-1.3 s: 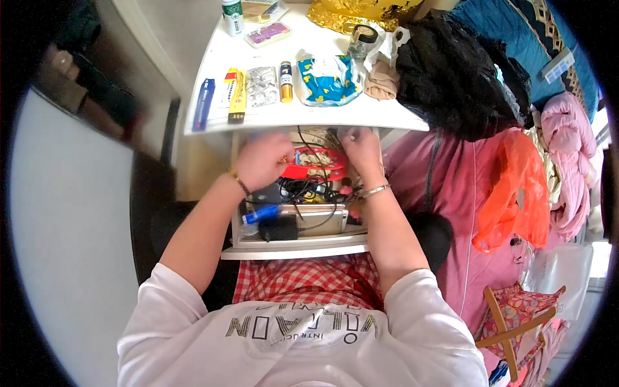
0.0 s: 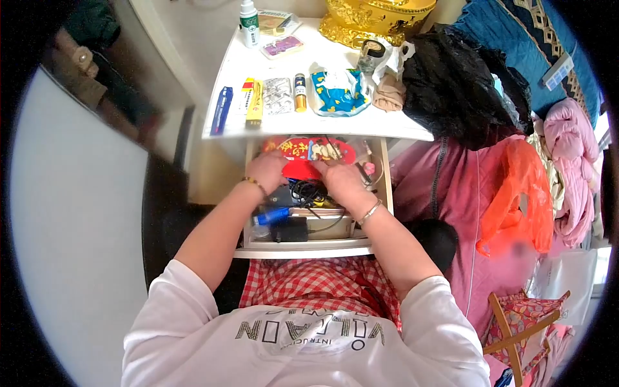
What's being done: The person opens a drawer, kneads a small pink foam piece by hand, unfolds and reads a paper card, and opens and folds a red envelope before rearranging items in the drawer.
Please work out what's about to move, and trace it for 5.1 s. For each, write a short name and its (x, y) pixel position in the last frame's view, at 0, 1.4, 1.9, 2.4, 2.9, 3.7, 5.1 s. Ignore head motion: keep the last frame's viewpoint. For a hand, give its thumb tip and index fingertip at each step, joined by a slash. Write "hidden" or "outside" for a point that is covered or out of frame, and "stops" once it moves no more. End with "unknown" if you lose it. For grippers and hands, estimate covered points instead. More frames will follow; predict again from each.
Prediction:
red envelope with gold characters: (302, 169) (327, 164) (341, 185) (345, 186) (339, 176) stops
left hand: (283, 181)/(285, 162) (310, 170)/(316, 160) (332, 202)/(343, 196) (336, 209)/(351, 201) (328, 195)/(338, 192) (328, 199)/(337, 192) (327, 193)/(336, 191)
right hand: (328, 174)/(314, 164) (351, 155)/(347, 157) (349, 154)/(345, 160) (352, 148)/(346, 158) (358, 143)/(348, 159) stops

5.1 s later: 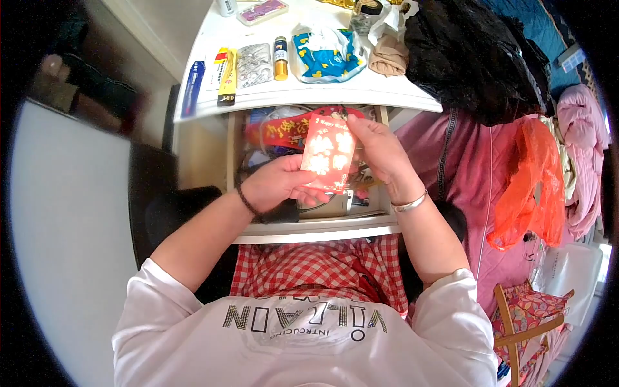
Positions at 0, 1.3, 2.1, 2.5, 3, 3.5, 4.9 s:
red envelope with gold characters: (329, 153) (326, 154) (322, 153) (326, 148) (325, 150) (322, 150) (314, 150)
left hand: (316, 175)/(328, 171) (315, 173)/(331, 157) (313, 176)/(331, 152) (319, 169)/(333, 153) (319, 171)/(334, 154) (314, 166)/(327, 151) (303, 160)/(308, 153)
right hand: (352, 115)/(339, 131) (351, 116)/(340, 134) (349, 109)/(340, 130) (350, 108)/(338, 125) (346, 115)/(331, 128) (346, 118)/(333, 132) (333, 127)/(329, 134)

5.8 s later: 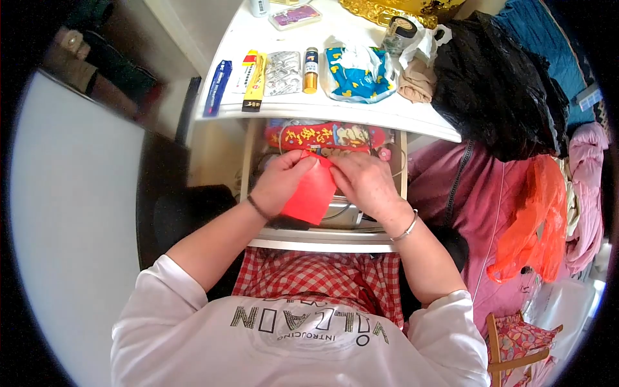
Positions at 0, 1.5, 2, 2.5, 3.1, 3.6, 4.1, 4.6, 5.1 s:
red envelope with gold characters: (310, 189) (331, 175) (332, 175) (337, 181) (323, 185) (321, 193) (328, 170) stops
left hand: (312, 159)/(319, 164) (326, 193)/(336, 147) (334, 191)/(337, 145) (337, 180)/(334, 158) (319, 163)/(325, 163) (320, 163)/(327, 168) (332, 194)/(319, 143) (328, 194)/(325, 143) (326, 196)/(323, 143)
right hand: (336, 170)/(334, 159) (343, 175)/(347, 169) (353, 181)/(354, 174) (361, 162)/(359, 157) (346, 159)/(338, 156) (344, 170)/(337, 177) (343, 159)/(334, 167) (347, 163)/(337, 169) (344, 162)/(339, 158)

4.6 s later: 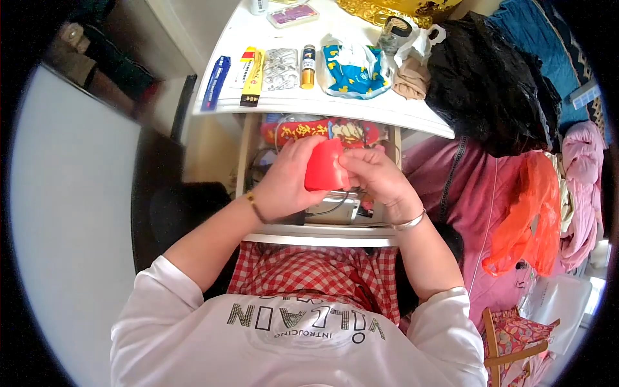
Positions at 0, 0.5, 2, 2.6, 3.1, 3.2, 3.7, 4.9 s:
red envelope with gold characters: (323, 166) (321, 164) (323, 165) (315, 169) (318, 152) (320, 154) (317, 151) (353, 134)
left hand: (324, 189)/(322, 138) (322, 190)/(320, 138) (325, 186)/(321, 139) (311, 156)/(313, 150) (296, 153)/(300, 140) (294, 147)/(302, 134) (298, 146)/(302, 139) (270, 145)/(274, 132)
right hand: (343, 158)/(333, 164) (340, 157)/(335, 153) (338, 164)/(335, 158) (342, 153)/(336, 155) (355, 149)/(346, 151) (356, 156)/(346, 158) (340, 154)/(341, 157) (366, 142)/(361, 142)

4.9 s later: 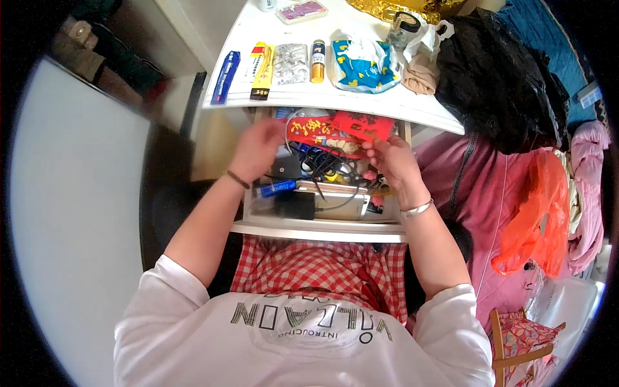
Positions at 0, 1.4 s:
tangled black cable: (326, 166) (345, 154)
left hand: (280, 139)/(283, 127) (289, 167)/(288, 132)
right hand: (376, 137)/(371, 138) (345, 179)/(342, 171)

